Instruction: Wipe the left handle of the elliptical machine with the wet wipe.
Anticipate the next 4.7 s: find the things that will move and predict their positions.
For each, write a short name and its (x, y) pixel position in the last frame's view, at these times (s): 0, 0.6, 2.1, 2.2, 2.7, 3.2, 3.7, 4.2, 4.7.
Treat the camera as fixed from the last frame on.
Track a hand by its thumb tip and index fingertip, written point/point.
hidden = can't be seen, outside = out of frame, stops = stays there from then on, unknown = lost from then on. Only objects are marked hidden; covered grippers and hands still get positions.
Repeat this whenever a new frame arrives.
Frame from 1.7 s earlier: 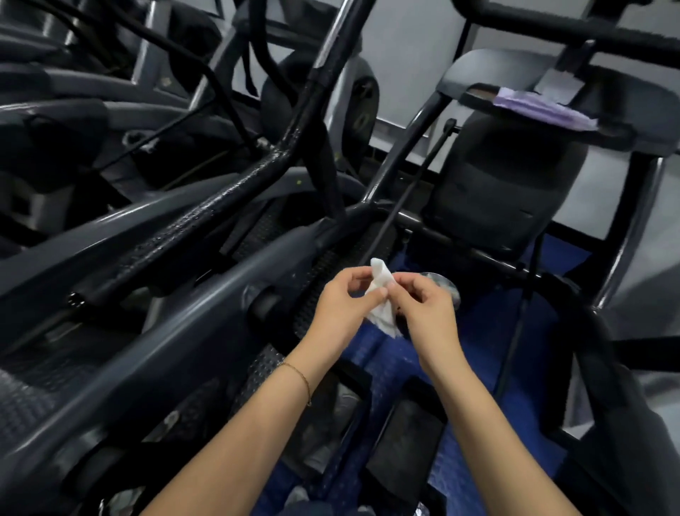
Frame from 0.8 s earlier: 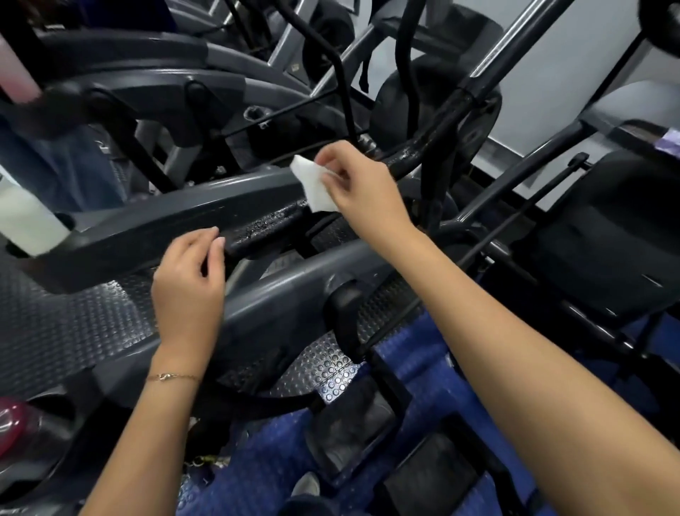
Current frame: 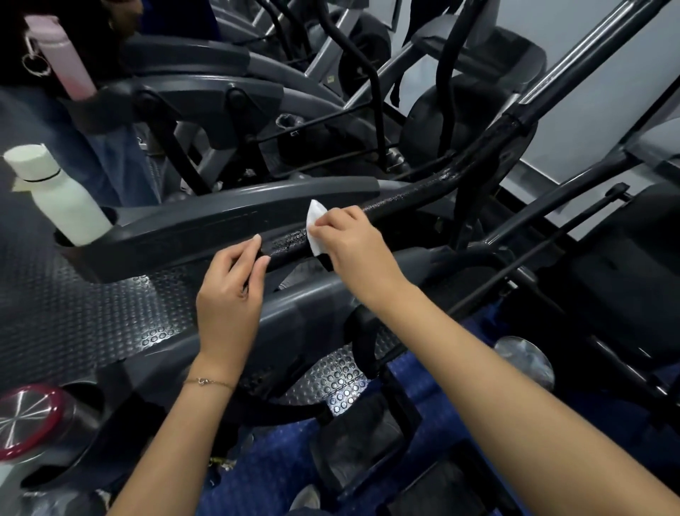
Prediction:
white wet wipe: (316, 225) (294, 225) (298, 234) (281, 240) (287, 236) (304, 229) (354, 204) (364, 202) (366, 198)
right hand: (336, 256)/(318, 241) (315, 250)/(300, 241) (312, 249)/(297, 231) (297, 262)/(283, 244) (296, 239)/(289, 235) (320, 244)/(305, 236) (366, 229)/(352, 214) (374, 222)/(358, 211) (376, 214)/(361, 209)

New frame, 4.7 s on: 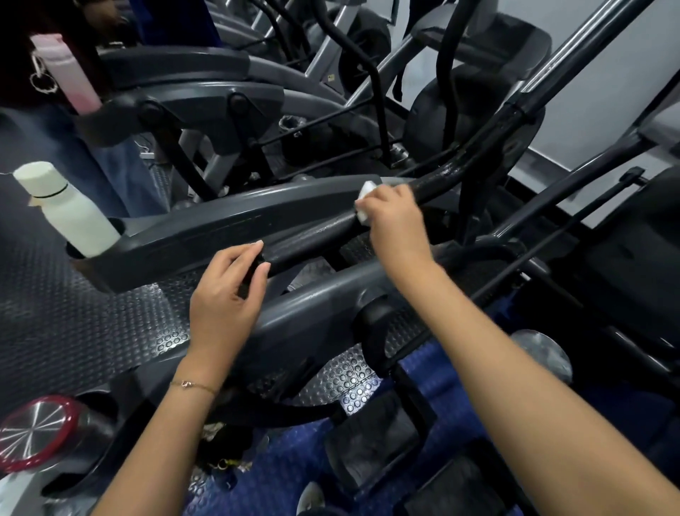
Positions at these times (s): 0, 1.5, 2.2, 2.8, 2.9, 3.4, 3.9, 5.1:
white wet wipe: (365, 198) (359, 250) (351, 256) (309, 282) (367, 270) (449, 165) (462, 156) (488, 89)
left hand: (262, 262)/(256, 241) (332, 222)/(342, 209) (329, 220)/(340, 207) (329, 219)/(341, 208) (328, 221)/(342, 212) (369, 230)/(372, 214) (364, 237)/(371, 211) (430, 193)/(430, 181)
right hand: (377, 213)/(361, 209) (356, 245)/(364, 237) (344, 250)/(345, 243) (311, 277)/(306, 266) (370, 270)/(365, 255) (456, 180)/(446, 170) (477, 184)/(465, 171) (486, 102)/(473, 102)

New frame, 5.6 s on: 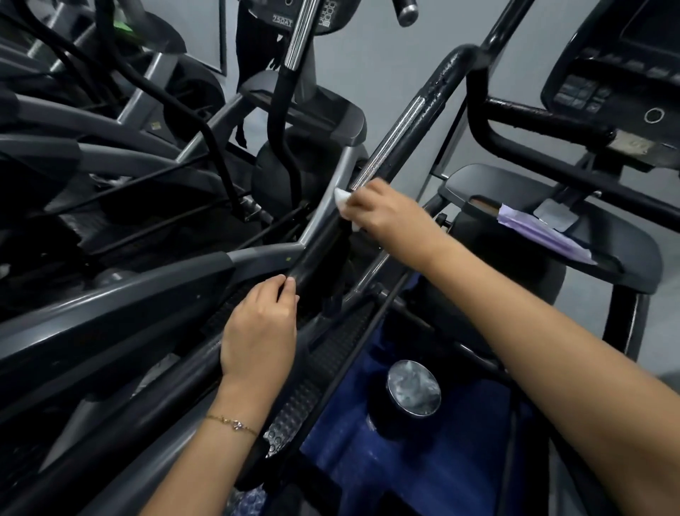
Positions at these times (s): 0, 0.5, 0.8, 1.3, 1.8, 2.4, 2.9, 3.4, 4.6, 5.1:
white wet wipe: (343, 202) (343, 234) (360, 247) (344, 255) (401, 148) (385, 136) (377, 135) (347, 173) (370, 220) (435, 154)
left hand: (284, 304)/(284, 287) (285, 309)/(283, 290) (284, 309)/(281, 289) (287, 307)/(284, 292) (341, 230)/(334, 210) (342, 228)/(337, 208) (343, 229)/(337, 209) (342, 231)/(337, 209) (362, 184)/(358, 170) (364, 184)/(359, 168)
right hand: (361, 216)/(351, 208) (347, 239)/(342, 234) (361, 243)/(361, 233) (355, 245)/(351, 237) (402, 150)/(392, 156) (402, 149)/(392, 147) (401, 137)/(393, 154) (374, 190)/(369, 189) (372, 217)/(371, 206) (447, 147)/(442, 135)

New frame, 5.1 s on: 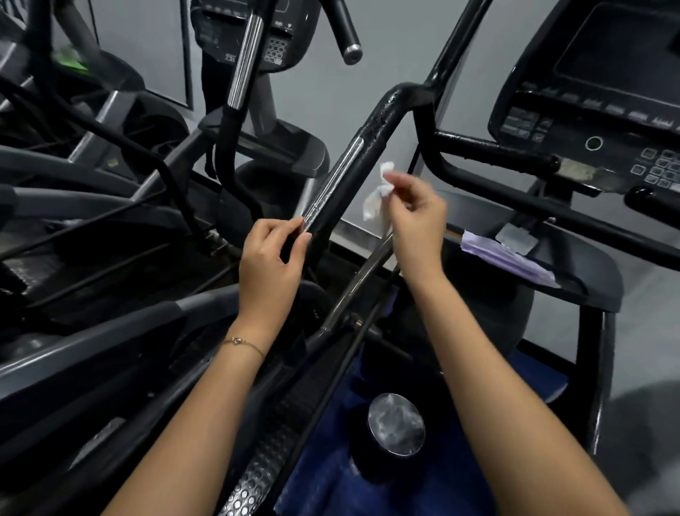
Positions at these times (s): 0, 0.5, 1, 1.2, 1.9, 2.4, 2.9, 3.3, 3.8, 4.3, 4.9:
white wet wipe: (378, 196) (372, 124) (392, 113) (406, 90) hidden hidden (409, 92) (415, 87) (395, 82) (425, 88) (437, 118)
left hand: (304, 232)/(299, 214) (338, 207)/(320, 206) (354, 180)/(337, 147) (354, 181)/(337, 151) (352, 180)/(337, 146) (350, 183)/(336, 148) (369, 159)/(364, 123) (368, 159)/(361, 124) (374, 156)/(363, 130) (401, 115)/(405, 79) (407, 100)/(414, 70)
right hand: (389, 189)/(383, 177) (382, 137)/(375, 122) (391, 121)/(386, 111) (404, 98)/(402, 86) (375, 93)/(363, 98) (380, 94)/(371, 98) (418, 92)/(406, 87) (422, 86)/(413, 80) (404, 82)/(396, 81) (432, 83)/(421, 83) (436, 117)/(438, 110)

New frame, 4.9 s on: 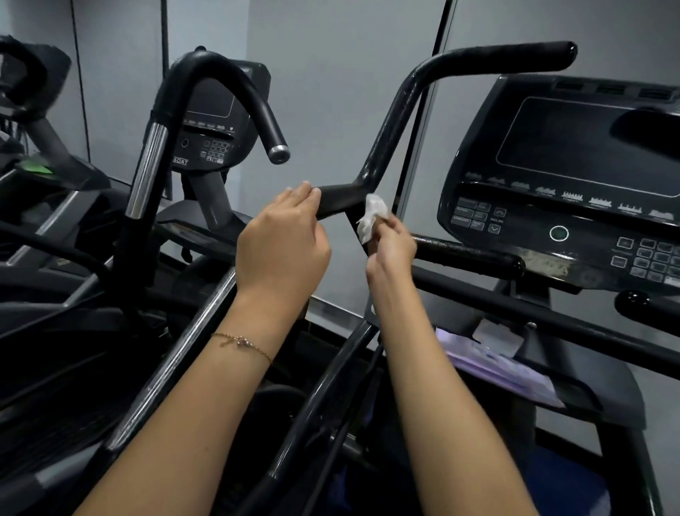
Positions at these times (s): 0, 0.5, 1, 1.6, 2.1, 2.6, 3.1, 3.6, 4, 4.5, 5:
white wet wipe: (371, 217) (334, 221) (323, 233) (316, 259) (329, 214) (351, 174) (375, 164) (364, 164) (371, 149) (380, 134) (391, 128)
left hand: (307, 211)/(315, 175) (305, 205)/(318, 186) (308, 201)/(320, 182) (307, 202)/(317, 182) (297, 199)/(309, 194) (361, 192)/(349, 180) (347, 192)/(349, 188) (345, 196)/(348, 188) (364, 201)/(354, 181) (362, 196)/(359, 185) (375, 173)/(374, 154)
right hand: (369, 217)/(372, 208) (332, 222)/(336, 217) (314, 239)/(309, 234) (310, 256)/(308, 250) (339, 208)/(332, 191) (368, 188)/(357, 187) (384, 165)/(377, 162) (380, 174)/(373, 170) (380, 145)/(376, 147) (381, 129)/(380, 128) (401, 145)/(388, 129)

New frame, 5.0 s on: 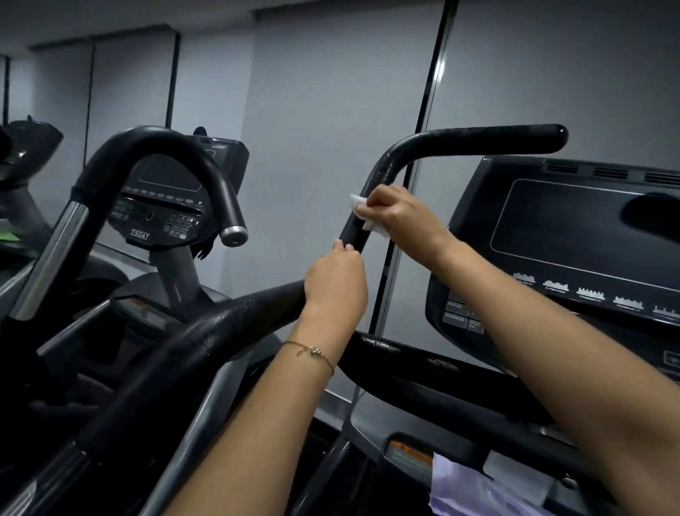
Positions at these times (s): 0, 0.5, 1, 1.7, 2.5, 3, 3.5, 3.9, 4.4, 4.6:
white wet wipe: (363, 211) (367, 179) (377, 174) (391, 167) (389, 213) (397, 145) (437, 134) (462, 134) (500, 132) (513, 132)
left hand: (344, 264)/(343, 240) (342, 273)/(344, 229) (342, 271)/(343, 242) (343, 261)/(343, 249) (348, 238)/(349, 208) (374, 204)/(380, 159) (372, 214)/(380, 172) (367, 212)/(381, 176) (386, 180)/(393, 153) (379, 180)/(389, 149)
right hand: (376, 229)/(361, 211) (384, 190)/(371, 185) (348, 180)/(345, 185) (395, 169)/(390, 166) (394, 202)/(387, 199) (408, 142)/(407, 142) (433, 135)/(438, 134) (466, 131)/(469, 130) (506, 131)/(511, 129) (518, 129)/(521, 130)

